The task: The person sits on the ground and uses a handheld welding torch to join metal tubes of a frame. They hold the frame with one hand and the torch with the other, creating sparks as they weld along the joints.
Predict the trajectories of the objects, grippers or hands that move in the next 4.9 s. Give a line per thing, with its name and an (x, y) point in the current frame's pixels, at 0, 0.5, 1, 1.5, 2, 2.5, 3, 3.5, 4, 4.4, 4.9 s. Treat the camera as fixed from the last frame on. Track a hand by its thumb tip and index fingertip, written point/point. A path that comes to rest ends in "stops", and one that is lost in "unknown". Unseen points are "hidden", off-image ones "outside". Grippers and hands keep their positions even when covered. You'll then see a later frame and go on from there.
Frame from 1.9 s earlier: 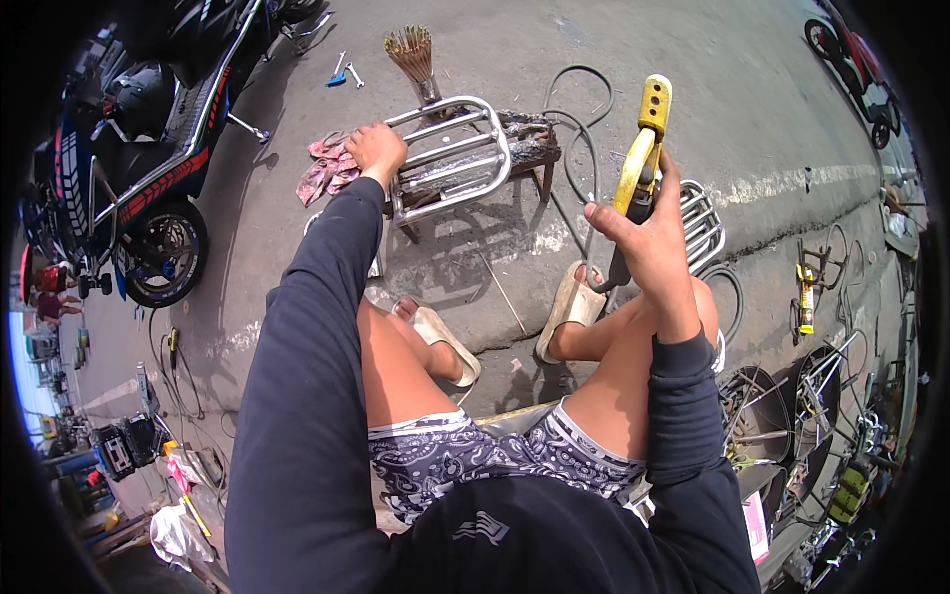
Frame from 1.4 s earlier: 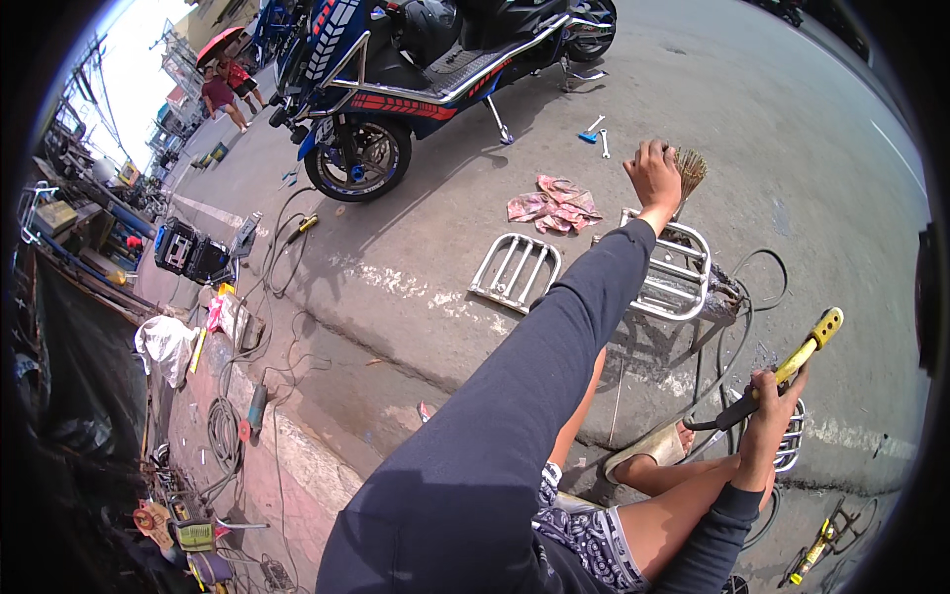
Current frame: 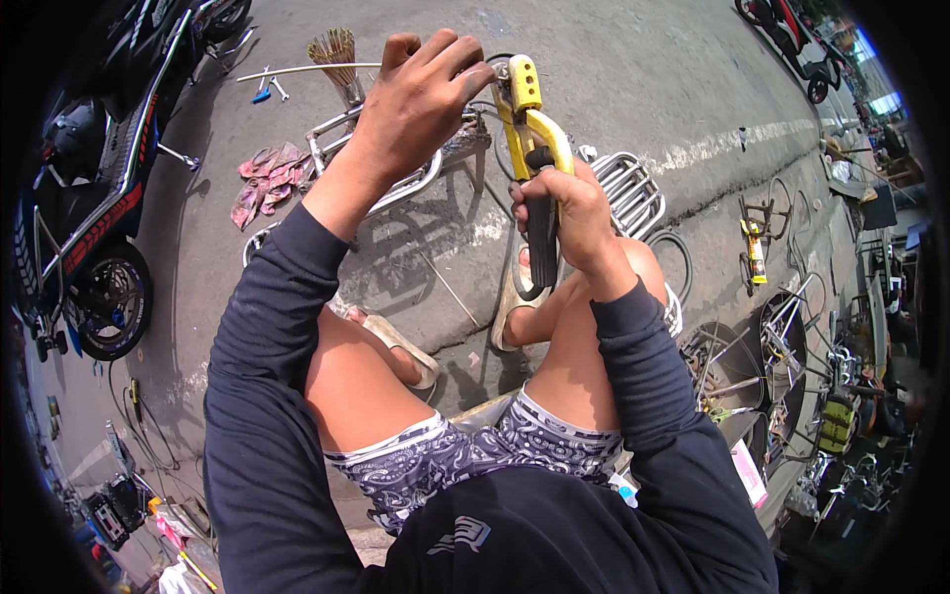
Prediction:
yellow welding electrode holder: (534, 148) (546, 145) (580, 142) (580, 151) (516, 169) (509, 177) (514, 182) (513, 184) (499, 240) (487, 235) (483, 232)
steel tube rack frame: (338, 148) (338, 148) (379, 161) (376, 102) (364, 144) (372, 145) (374, 153) (374, 153) (374, 166) (375, 175) (366, 194)
thin welding rod: (356, 65) (444, 59) (496, 63) (514, 84) (454, 135) (447, 142) (452, 146) (450, 144) (429, 180) (423, 178) (420, 179)
left hand: (454, 88)/(490, 72) (417, 67)/(433, 50) (329, 150)/(309, 162) (335, 72)/(317, 73) (352, 108)/(320, 114) (360, 105)/(346, 103) (359, 110)/(346, 108) (356, 111)/(339, 118) (375, 132)/(360, 129) (377, 131)/(363, 130) (377, 134)/(361, 137)
right hand: (530, 179)/(524, 173) (532, 160)/(538, 135) (533, 167)/(592, 134) (523, 184)/(594, 136) (480, 213)/(529, 129) (483, 228)/(519, 144) (489, 233)/(522, 153) (491, 239)/(525, 155) (472, 292)/(514, 210) (459, 289)/(500, 204) (456, 283)/(496, 200)

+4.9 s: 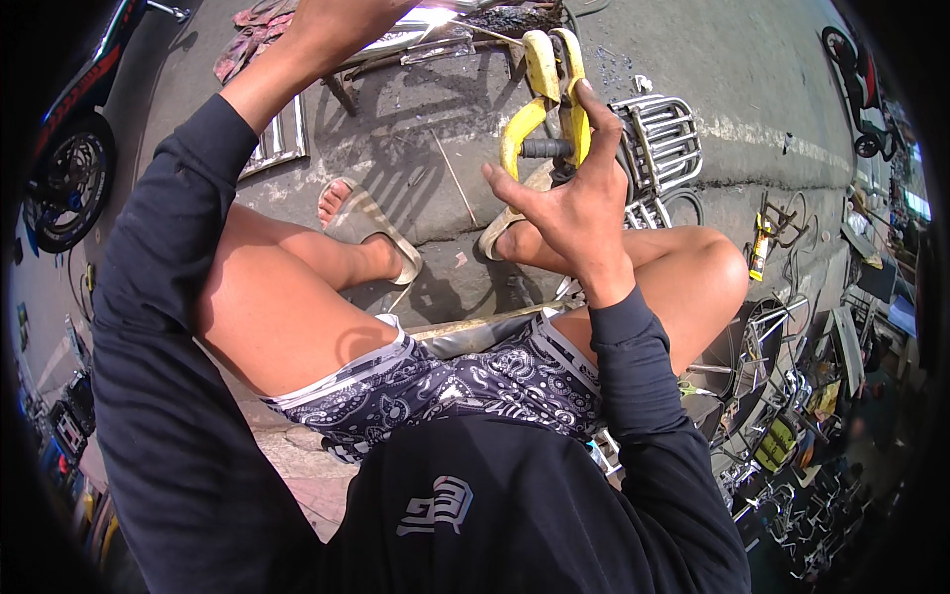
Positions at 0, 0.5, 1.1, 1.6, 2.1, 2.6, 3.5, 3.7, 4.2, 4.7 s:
yellow welding electrode holder: (551, 122) (549, 118) (546, 125) (548, 122) (545, 121) (559, 118) (586, 117) (584, 133) (552, 113) (551, 109)
steel tube rack frame: (408, 25) (409, 24) (398, 19) (399, 17) (395, 18) (389, 20) (395, 16) stops
thin welding rod: (487, 31) (486, 30) (486, 29) (487, 27) (484, 29) (488, 26) (524, 29) (517, 39) (487, 25) (489, 24)
right hand: (493, 174)/(582, 89) (492, 172)/(584, 86) (488, 180)/(580, 91) (490, 178)/(581, 88) (489, 176)/(575, 85) (506, 175)/(587, 81) (529, 161)/(615, 85) (526, 182)/(613, 96) (498, 167)/(583, 78) (500, 165)/(582, 73)

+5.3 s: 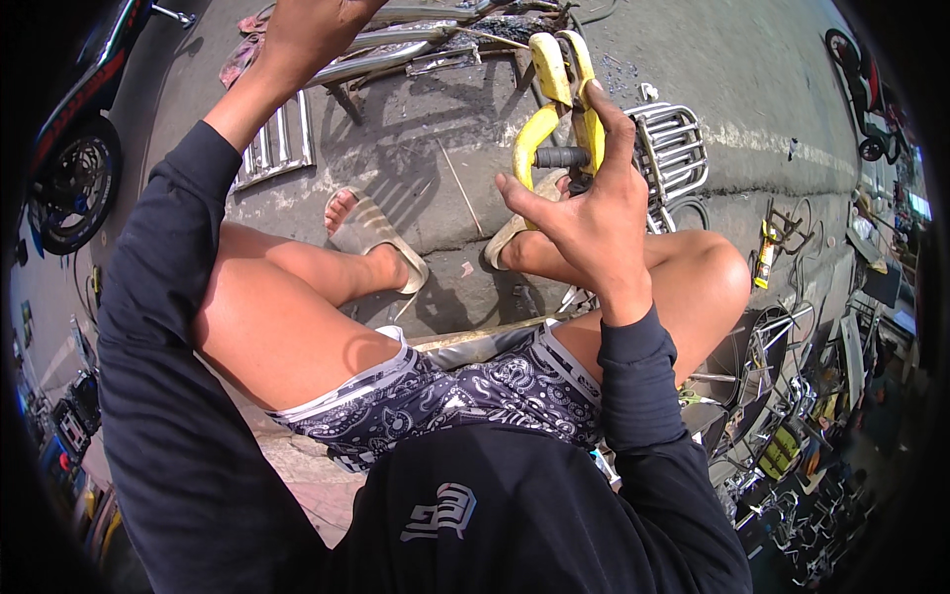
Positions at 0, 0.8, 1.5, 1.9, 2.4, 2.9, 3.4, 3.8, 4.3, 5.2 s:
yellow welding electrode holder: (561, 128) (584, 125) (555, 105) (582, 131) (552, 107) (558, 103) (554, 102) (551, 103) (481, 145) (537, 118)
thin welding rod: (493, 37) (504, 37) (511, 35) (518, 47) (494, 29) (498, 26) (492, 23) (490, 26) (442, 52) (480, 33)
right hand: (509, 183)/(590, 90) (535, 181)/(614, 89) (497, 143)/(589, 73) (515, 179)/(612, 95) (492, 158)/(589, 70) (496, 155)/(592, 67) (494, 156)/(591, 67) (490, 157)/(588, 66) (465, 202)/(520, 102) (482, 173)/(574, 81)

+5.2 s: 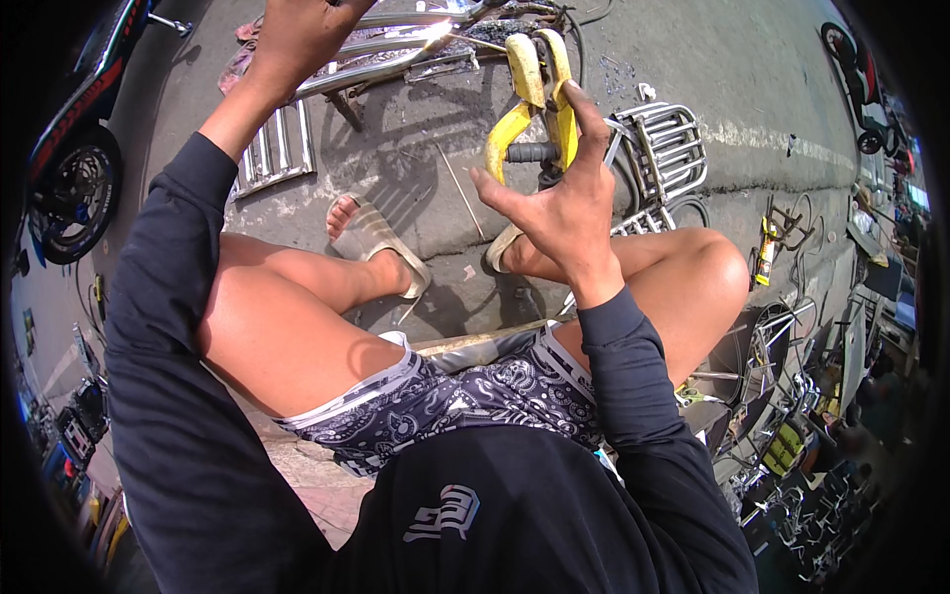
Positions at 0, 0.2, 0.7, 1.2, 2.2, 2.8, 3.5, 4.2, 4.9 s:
steel tube rack frame: (393, 39) (391, 40) (391, 39) (383, 36) (375, 33) (367, 32) stops

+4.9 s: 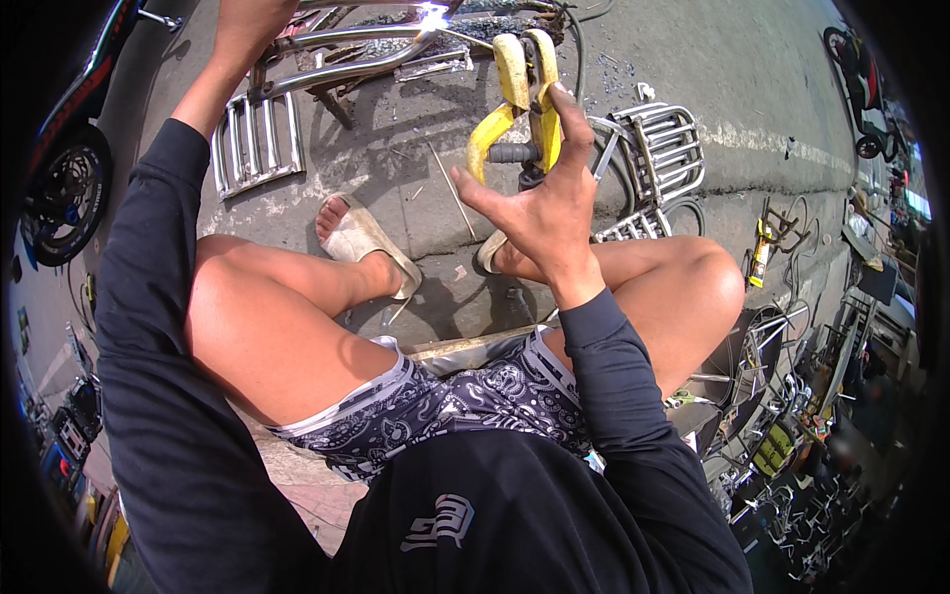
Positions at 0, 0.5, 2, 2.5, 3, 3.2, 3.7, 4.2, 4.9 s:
yellow welding electrode holder: (520, 123) (522, 124) (523, 122) (521, 121) (519, 119) (550, 126) (579, 144) (571, 133) (561, 125)
steel tube rack frame: (350, 33) (350, 32) (347, 33) (347, 33) (348, 33) (352, 33) (401, 19) (420, 22) (416, 24)
thin welding rod: (468, 37) (467, 35) (470, 35) (469, 36) (470, 37) (491, 36) (531, 39) (524, 31) (518, 30)
right hand: (459, 178)/(560, 86) (460, 177)/(565, 86) (462, 176)/(561, 86) (459, 175)/(557, 86) (458, 174)/(558, 84) (479, 176)/(587, 93) (501, 190)/(624, 114) (498, 180)/(617, 103) (491, 174)/(606, 94)

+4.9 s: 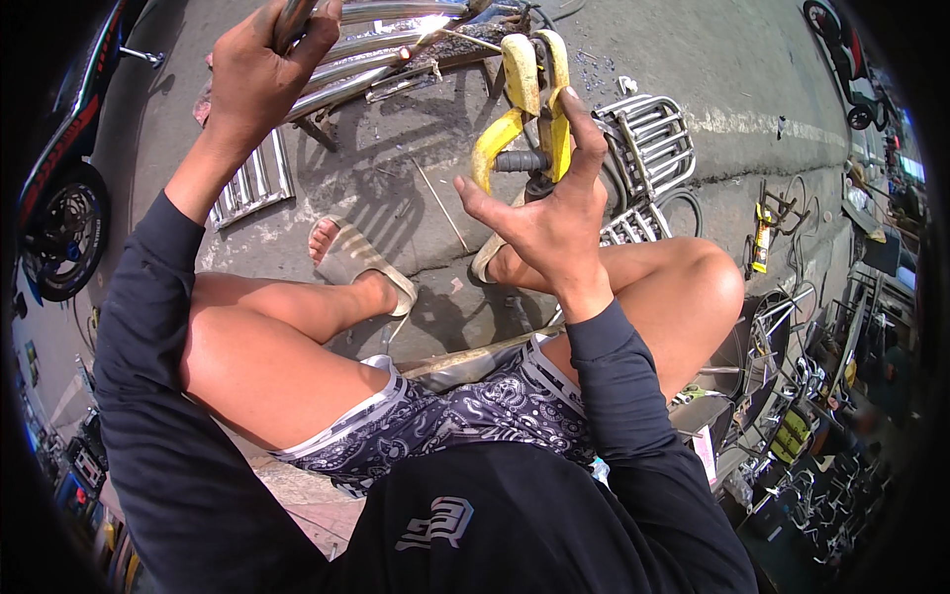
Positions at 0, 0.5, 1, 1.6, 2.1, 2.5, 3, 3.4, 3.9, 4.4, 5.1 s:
yellow welding electrode holder: (527, 131) (531, 128) (525, 129) (524, 124) (527, 123) (522, 121) (528, 122) (526, 121) (549, 132) (592, 316) (600, 320)
steel tube rack frame: (376, 45) (374, 45) (370, 42) (367, 42) (362, 39) (360, 39) (346, 43) (348, 45) (339, 40) (318, 86) (336, 69)
thin welding rod: (472, 39) (478, 35) (464, 34) (463, 33) (466, 31) (460, 30) (460, 29) (458, 32) (470, 28) (659, 251) (676, 225)
left hand: (327, 21)/(311, 19) (329, 18)/(308, 17) (320, 6)/(293, 26) (315, 4)/(289, 33) outside/(279, 33) outside/(280, 32) outside/(274, 36) outside/(271, 38) outside/(259, 21) outside outside
right hand: (463, 188)/(570, 92) (463, 185)/(573, 90) (460, 185)/(569, 90) (460, 183)/(565, 88) (459, 181)/(567, 85) (456, 181)/(565, 84) (458, 180)/(565, 83) (461, 178)/(565, 81) (471, 182)/(600, 83) (549, 298)/(552, 283) (585, 325)/(589, 295)

